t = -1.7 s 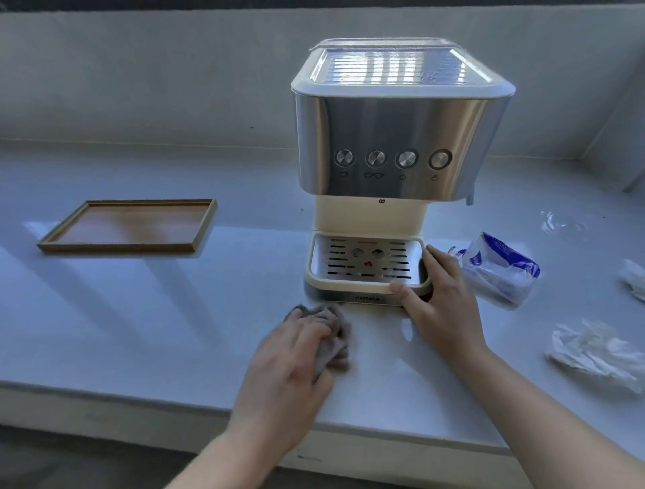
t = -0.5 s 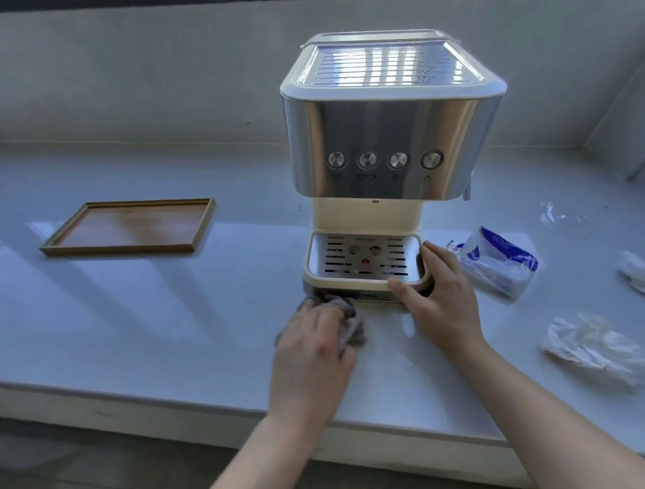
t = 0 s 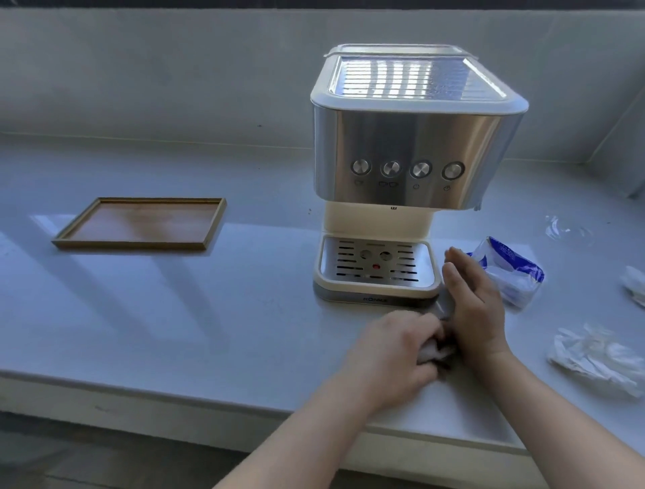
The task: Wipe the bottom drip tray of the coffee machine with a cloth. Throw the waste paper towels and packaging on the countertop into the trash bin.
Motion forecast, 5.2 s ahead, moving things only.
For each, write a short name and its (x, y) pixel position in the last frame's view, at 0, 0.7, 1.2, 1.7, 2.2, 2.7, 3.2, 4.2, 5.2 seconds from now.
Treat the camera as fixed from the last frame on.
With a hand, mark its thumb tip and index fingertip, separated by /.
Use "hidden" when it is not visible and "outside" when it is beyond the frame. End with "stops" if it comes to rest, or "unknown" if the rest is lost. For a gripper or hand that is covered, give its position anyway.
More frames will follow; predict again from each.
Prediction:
gray-brown cloth: (433, 345) (287, 329) (338, 328) (295, 319) (238, 305) (219, 298) (220, 313) (208, 301) (208, 301)
left hand: (436, 360)/(433, 341) (288, 375)/(289, 336) (355, 339)/(346, 303) (261, 338)/(287, 288) (175, 308)/(208, 270) (152, 297)/(182, 270) (164, 332)/(188, 268) (293, 331)/(314, 258) (614, 380)/(605, 331)
right hand: (446, 267)/(443, 249) (398, 317)/(398, 304) (335, 343)/(327, 330) (304, 331)/(296, 308) (218, 304)/(224, 287) (195, 294)/(209, 277) (209, 317)/(217, 280) (349, 352)/(377, 311) outside

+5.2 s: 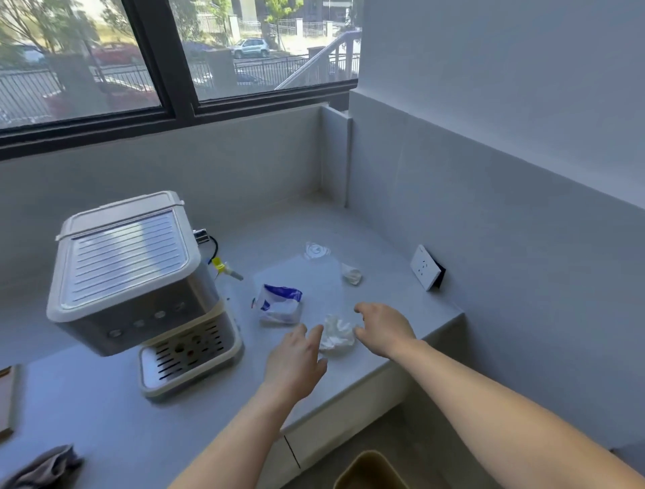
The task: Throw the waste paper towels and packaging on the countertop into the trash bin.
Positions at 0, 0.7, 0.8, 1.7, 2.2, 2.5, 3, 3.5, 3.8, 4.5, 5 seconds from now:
large crumpled paper towel: (336, 334) (337, 327) (335, 328) (358, 366) (375, 468) (371, 481) outside stops
small crumpled paper towel: (351, 273) (352, 285) (352, 287) (407, 361) (442, 467) outside outside outside stops
left hand: (324, 355)/(318, 327) (319, 332)/(320, 331) (316, 332)/(317, 333) (345, 377)/(348, 381) (371, 487)/outside outside outside outside outside/(368, 479) (386, 481)/(387, 460) (351, 431)/(345, 402)
right hand: (359, 326)/(359, 313) (361, 283)/(352, 278) (362, 284)/(355, 282) (413, 363)/(403, 351) (448, 474)/(438, 454) outside/(417, 478) outside outside outside (428, 459)/(425, 438) (426, 405)/(420, 380)

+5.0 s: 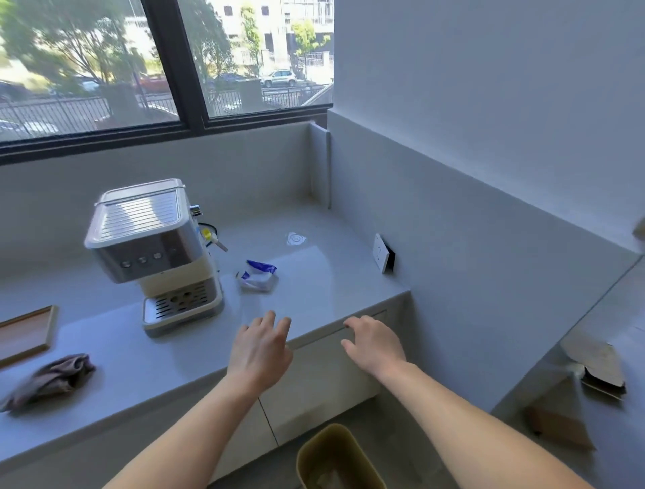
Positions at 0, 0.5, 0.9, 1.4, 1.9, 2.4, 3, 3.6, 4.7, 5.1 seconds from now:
blue and white tissue packaging: (257, 275) (257, 275) (257, 275) (262, 278) (261, 279) (260, 279) (270, 284) (293, 336) (318, 469) (321, 481)
clear plastic lid: (295, 239) (295, 239) (295, 239) (295, 239) (294, 243) (295, 261) (306, 273) (341, 329) (351, 470) (349, 484)
left hand: (281, 344)/(282, 328) (261, 299)/(262, 289) (256, 277)/(261, 268) (262, 295)/(264, 285) (256, 290)/(263, 284) (255, 275)/(264, 271) (253, 295)/(263, 288) (287, 362)/(296, 354) (323, 474)/(325, 467) (326, 487)/(329, 472)
right hand: (344, 336)/(346, 321) (315, 283)/(315, 273) (304, 258)/(305, 251) (297, 244)/(299, 231) (292, 247)/(295, 243) (293, 268)/(298, 256) (303, 281)/(310, 266) (342, 340)/(344, 320) (348, 487)/(352, 461) outside/(349, 470)

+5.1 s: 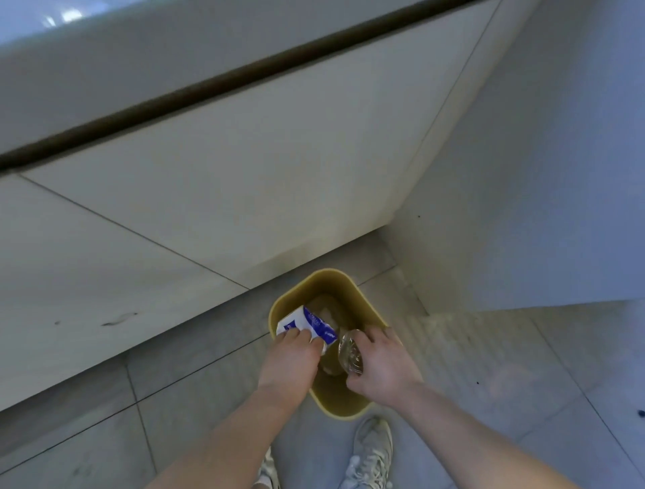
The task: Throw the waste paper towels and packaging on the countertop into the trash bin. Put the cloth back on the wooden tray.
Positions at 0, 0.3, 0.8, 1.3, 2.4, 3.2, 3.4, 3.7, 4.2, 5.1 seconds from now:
blue and white tissue packaging: (306, 328) (319, 314) (319, 314) (319, 314) (319, 314) hidden hidden hidden hidden hidden
clear plastic lid: (350, 355) (341, 331) hidden hidden hidden hidden hidden hidden hidden hidden
left hand: (313, 359)/(318, 337) (313, 352)/(321, 326) (309, 337)/(311, 314) (302, 339)/(304, 296) unknown
right hand: (345, 375)/(349, 334) (341, 365)/(346, 328) (347, 343)/(349, 319) (356, 320)/(362, 277) unknown

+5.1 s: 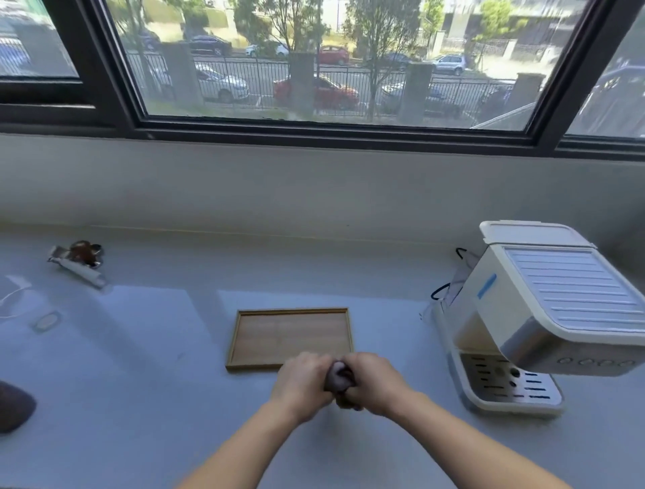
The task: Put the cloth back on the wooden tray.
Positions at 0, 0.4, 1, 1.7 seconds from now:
gray-brown cloth: (341, 381) (292, 322) (288, 332) (291, 331)
left hand: (328, 387)/(330, 371) (283, 327)/(287, 315) (275, 339)/(280, 324) (270, 340)/(271, 308)
right hand: (355, 393)/(348, 383) (304, 330)/(301, 320) (299, 335)/(291, 326) (309, 336)/(308, 320)

